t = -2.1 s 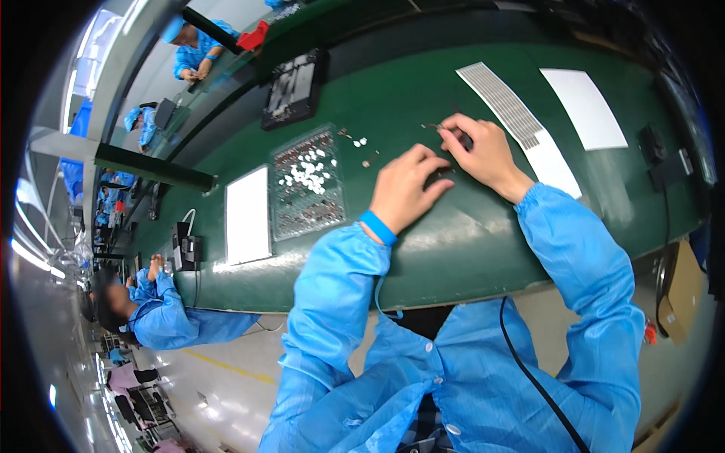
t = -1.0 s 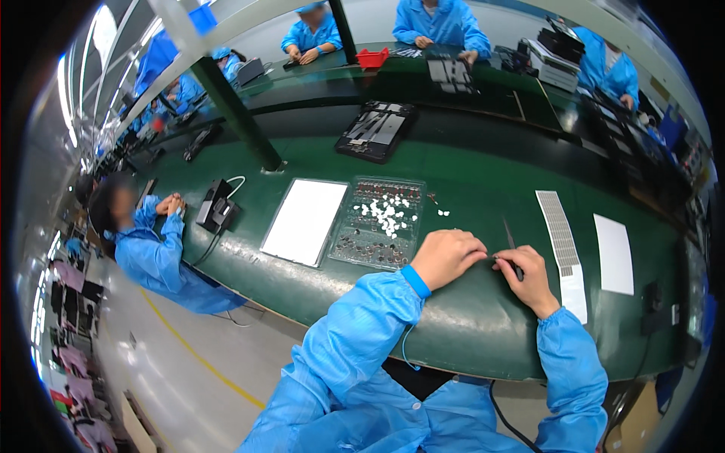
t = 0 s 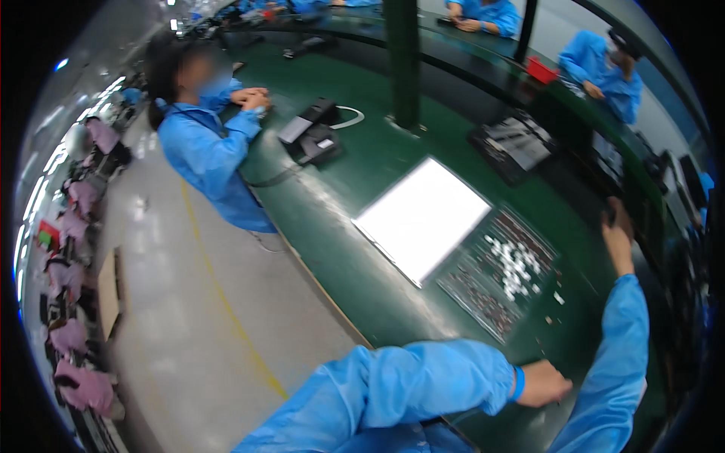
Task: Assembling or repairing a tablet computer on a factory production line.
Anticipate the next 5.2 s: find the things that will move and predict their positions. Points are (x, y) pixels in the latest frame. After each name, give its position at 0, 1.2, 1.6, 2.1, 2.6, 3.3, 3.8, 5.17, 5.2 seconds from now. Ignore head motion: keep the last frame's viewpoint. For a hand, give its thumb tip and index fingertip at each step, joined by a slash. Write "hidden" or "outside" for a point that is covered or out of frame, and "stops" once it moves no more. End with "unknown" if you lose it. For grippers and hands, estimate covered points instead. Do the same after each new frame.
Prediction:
black tweezers: (611, 215) hidden hidden hidden hidden (625, 352) (608, 377) (598, 360) (598, 360)
open tablet with exposed battery: (607, 159) (609, 154) (617, 164) (635, 169) (654, 365) (548, 396) (551, 410) stops
left hand: (554, 398)/(553, 392) (548, 409)/(548, 402) (550, 409)/(549, 403) (554, 405)/(551, 398) (573, 364)/(575, 370) (542, 384)/(539, 384) (559, 384)/(560, 380) (577, 379)/(581, 376) (577, 378)/(581, 375)
right hand: (605, 213)/(610, 196) (594, 169)/(588, 158) (610, 189)/(606, 174) (638, 196)/(642, 180) unknown

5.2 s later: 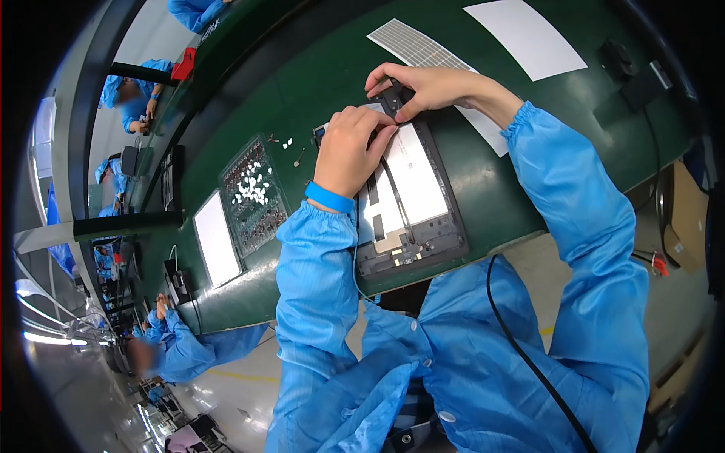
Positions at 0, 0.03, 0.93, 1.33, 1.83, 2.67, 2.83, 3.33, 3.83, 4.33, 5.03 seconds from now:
black tweezers: (397, 86) (397, 85) (391, 36) (487, 29) (474, 49) (478, 32) (433, 54) (365, 104) (360, 112) (450, 21) (474, 54)
open tablet with exposed battery: (402, 187) (402, 187) (402, 187) (402, 187) (402, 187) (393, 183) (397, 184) (406, 200) stops
left hand: (392, 130)/(387, 125) (392, 130)/(387, 125) (379, 122)/(370, 117) (450, 117)/(462, 99) (451, 117)/(460, 103) (334, 117)/(337, 100) (325, 133)/(329, 123) (333, 151)/(335, 134) (323, 166)/(339, 158) (340, 161)/(352, 154) (455, 115)/(462, 103)
right hand: (397, 121)/(370, 89) (398, 121)/(370, 89) (384, 49)/(365, 41) (465, 26)/(458, 37) (463, 42)/(463, 50) (474, 22)/(460, 33) (428, 42)/(422, 54) (349, 107)/(362, 111) (346, 114)/(356, 115) (440, 20)/(434, 22) (467, 45)/(469, 54)

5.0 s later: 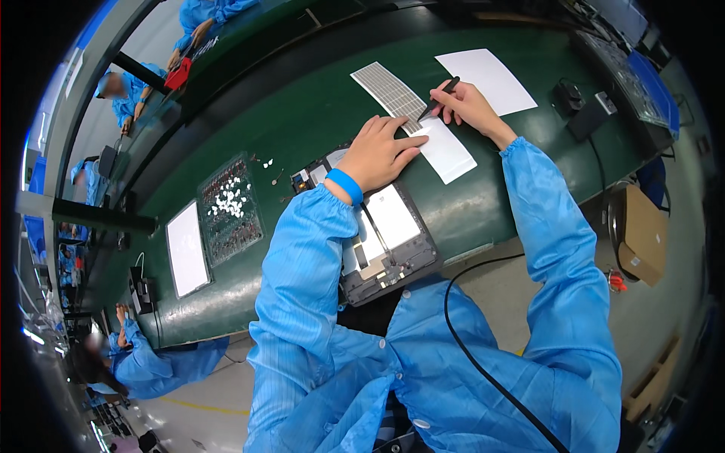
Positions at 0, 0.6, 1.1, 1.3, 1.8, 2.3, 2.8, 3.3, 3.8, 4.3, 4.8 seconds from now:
black tweezers: (438, 99) (379, 124) (376, 123) (375, 124) (427, 169) (424, 138) (421, 112) (417, 90) (349, 146) (350, 173) (359, 159)
open tablet with exposed battery: (372, 223) (369, 221) (370, 219) (370, 219) (353, 220) (294, 111) (258, 82) (209, 119) stops
left hand: (416, 149)/(423, 140) (326, 157)/(330, 141) (339, 164)/(346, 153) (346, 168)/(353, 160) (341, 166)/(347, 148) (313, 169)/(299, 159) (357, 173)/(355, 158) (351, 175)/(351, 170) (297, 200)/(291, 193) (323, 171)/(316, 165) (333, 166)/(332, 160)
right hand: (433, 90)/(434, 98) (374, 107)/(376, 117) (369, 114)/(371, 121) (369, 117)/(371, 121) (411, 177)/(415, 173) (378, 49)/(390, 40) (305, 41)/(308, 33) (408, 96)/(403, 84) (345, 157)/(333, 146) (342, 188)/(336, 174) (347, 173)/(345, 163)

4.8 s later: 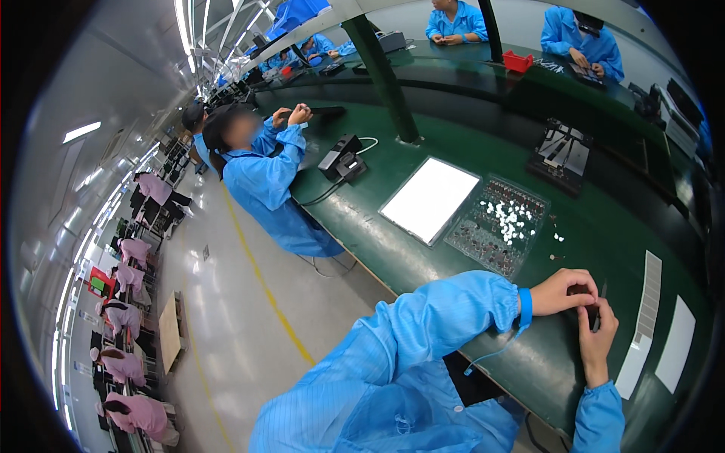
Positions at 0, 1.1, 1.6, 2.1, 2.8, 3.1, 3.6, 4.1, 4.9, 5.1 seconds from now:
black tweezers: (596, 309) (610, 307) (608, 310) (612, 308) (613, 308) (611, 313) stops
small coin motor with wires: hidden (595, 296) (591, 299) (592, 296) (597, 298) (597, 297) (594, 298) (595, 299) (589, 305) (589, 311)
left hand: (590, 301)/(592, 296) (589, 288)/(588, 287) (588, 293)/(588, 291) (587, 284)/(588, 284) (587, 283)/(589, 285) (587, 280)/(589, 282) (586, 281)/(590, 284) (585, 278)/(590, 285) (587, 296)/(591, 292) (584, 307)/(592, 296)
right hand: (581, 308)/(588, 301) (597, 304)/(603, 294) (595, 303)/(599, 293) (597, 305)/(599, 298) (598, 303)/(603, 292) (597, 303)/(602, 296) (597, 303)/(601, 295) (596, 304)/(600, 295) (597, 309)/(601, 301) (595, 313)/(598, 306)

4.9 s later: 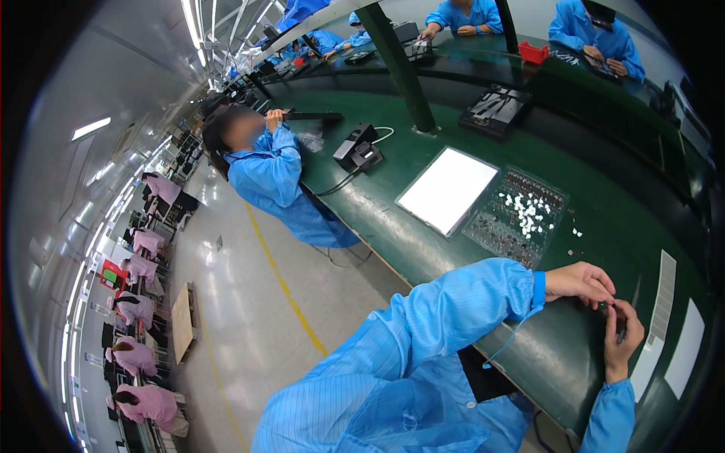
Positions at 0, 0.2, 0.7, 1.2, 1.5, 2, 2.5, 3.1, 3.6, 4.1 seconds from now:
left hand: (603, 295)/(608, 291) (600, 306)/(609, 295) (599, 317)/(612, 300) (601, 313)/(611, 300) (601, 311)/(609, 298) (604, 299)/(602, 300) (600, 308)/(598, 302) stops

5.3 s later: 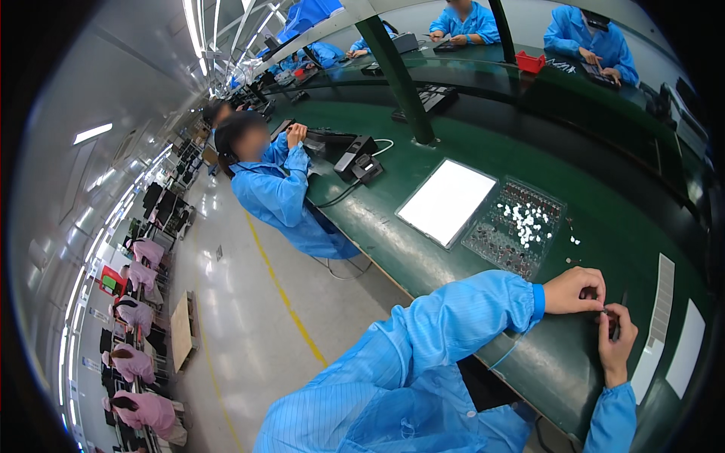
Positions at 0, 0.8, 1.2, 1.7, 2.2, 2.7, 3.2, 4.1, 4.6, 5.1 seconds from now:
black tweezers: (618, 318) (616, 319) (615, 320) (613, 320) (620, 315) (625, 178) (604, 133) hidden hidden hidden
open tablet with exposed battery: (599, 75) (599, 75) (599, 75) (599, 75) (599, 75) (599, 75) (557, 101) (562, 101) (561, 110) (630, 130)
left hand: (597, 309)/(594, 304) (597, 309)/(595, 303) (597, 309)/(594, 303) (596, 309)/(594, 303) (595, 296)/(593, 292) (596, 331)/(591, 327) (601, 331)/(597, 330) (601, 340)/(597, 337) (601, 333)/(596, 331) (605, 323)/(600, 320)
right hand: (604, 314)/(607, 308) (601, 315)/(604, 309) (601, 315)/(604, 308) (599, 314)/(602, 308) (607, 308)/(611, 295) (617, 178)/(618, 163) (603, 134)/(599, 121) (602, 131)/(599, 124) (616, 157)/(612, 137) (669, 142)/(669, 127)

